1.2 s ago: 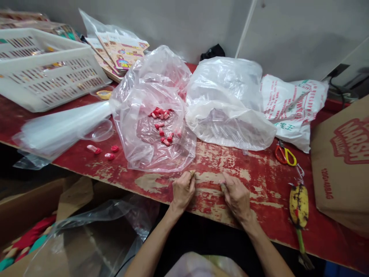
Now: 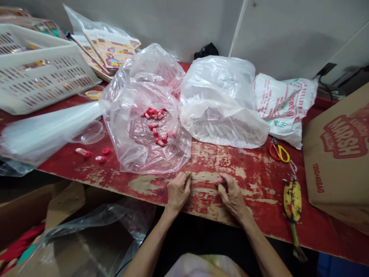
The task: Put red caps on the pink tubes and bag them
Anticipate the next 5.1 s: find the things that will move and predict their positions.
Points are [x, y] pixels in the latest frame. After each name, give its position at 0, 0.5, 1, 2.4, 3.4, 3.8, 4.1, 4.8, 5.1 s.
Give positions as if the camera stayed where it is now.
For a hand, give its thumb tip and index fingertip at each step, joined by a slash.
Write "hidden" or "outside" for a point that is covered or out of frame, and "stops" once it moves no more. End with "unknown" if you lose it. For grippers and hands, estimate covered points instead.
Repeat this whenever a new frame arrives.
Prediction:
pink tube with red cap: [220, 182] [217, 179] [235, 170] stops
pink tube with red cap: hidden hidden hidden [215, 190] [213, 182] [214, 182] [214, 182] [214, 182] [210, 182]
left hand: [190, 176]/[193, 177] [189, 177]/[193, 177] [155, 152]/[159, 150] [204, 186]/[203, 182] [192, 183]/[197, 177] [188, 181]/[193, 176] stops
right hand: [222, 185]/[219, 175] [219, 182]/[219, 172] [238, 167]/[239, 161] [216, 193]/[208, 183] [215, 182]/[211, 174] [212, 181]/[207, 174] [213, 182]/[208, 171] [220, 179]/[221, 170] [215, 182]/[212, 172]

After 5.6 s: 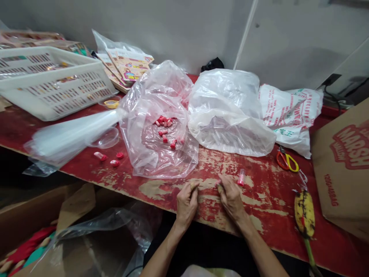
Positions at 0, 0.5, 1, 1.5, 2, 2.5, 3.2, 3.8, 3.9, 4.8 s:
pink tube with red cap: [221, 181] [222, 174] [223, 168] [271, 159] stops
pink tube with red cap: hidden hidden hidden [168, 147] [204, 177] [212, 186] [217, 193] [217, 190] [222, 187] hidden
left hand: [196, 188]/[201, 185] [186, 181]/[190, 176] [175, 145]/[171, 144] [171, 149]/[166, 149] [202, 182]/[198, 177] [209, 189]/[205, 183] [213, 195]/[213, 188] [213, 191]/[213, 188] [208, 190]/[208, 185] [191, 183]/[193, 180]
right hand: [221, 186]/[219, 175] [220, 185]/[219, 174] [220, 173]/[220, 161] [234, 147]/[234, 146] [229, 168]/[231, 153] [230, 194]/[225, 183] [221, 198]/[216, 194] [222, 195]/[222, 182] [224, 191]/[224, 178] [226, 183]/[223, 172]

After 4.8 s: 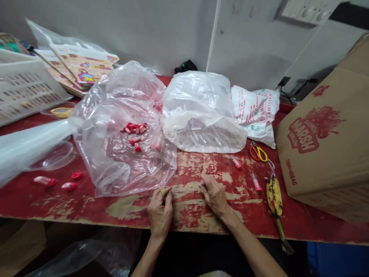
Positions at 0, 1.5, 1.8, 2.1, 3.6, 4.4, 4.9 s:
pink tube with red cap: hidden hidden [148, 157] [176, 184] [201, 193] hidden hidden
left hand: [170, 192]/[172, 188] [138, 145]/[136, 144] [150, 163]/[144, 163] [176, 191]/[171, 187] [197, 198]/[198, 192] [167, 193]/[168, 186] [140, 154]/[144, 152]
right hand: [206, 185]/[202, 174] [205, 171]/[201, 169] [208, 147]/[205, 145] [204, 143]/[202, 138] [206, 195]/[207, 183] [207, 186]/[205, 174] [211, 163]/[210, 159]

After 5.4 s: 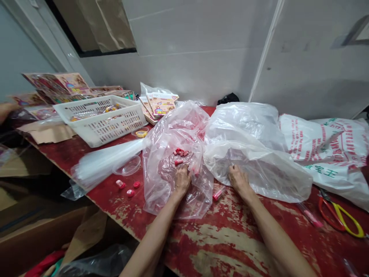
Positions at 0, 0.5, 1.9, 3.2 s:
pink tube with red cap: hidden [187, 186] [239, 264] hidden
left hand: [190, 170]/[191, 169] [186, 190]/[185, 187] [236, 266]/[241, 263] [187, 205]/[189, 202]
right hand: [231, 173]/[229, 171] [234, 196]/[233, 184] [241, 269]/[241, 263] [254, 234]/[248, 219]

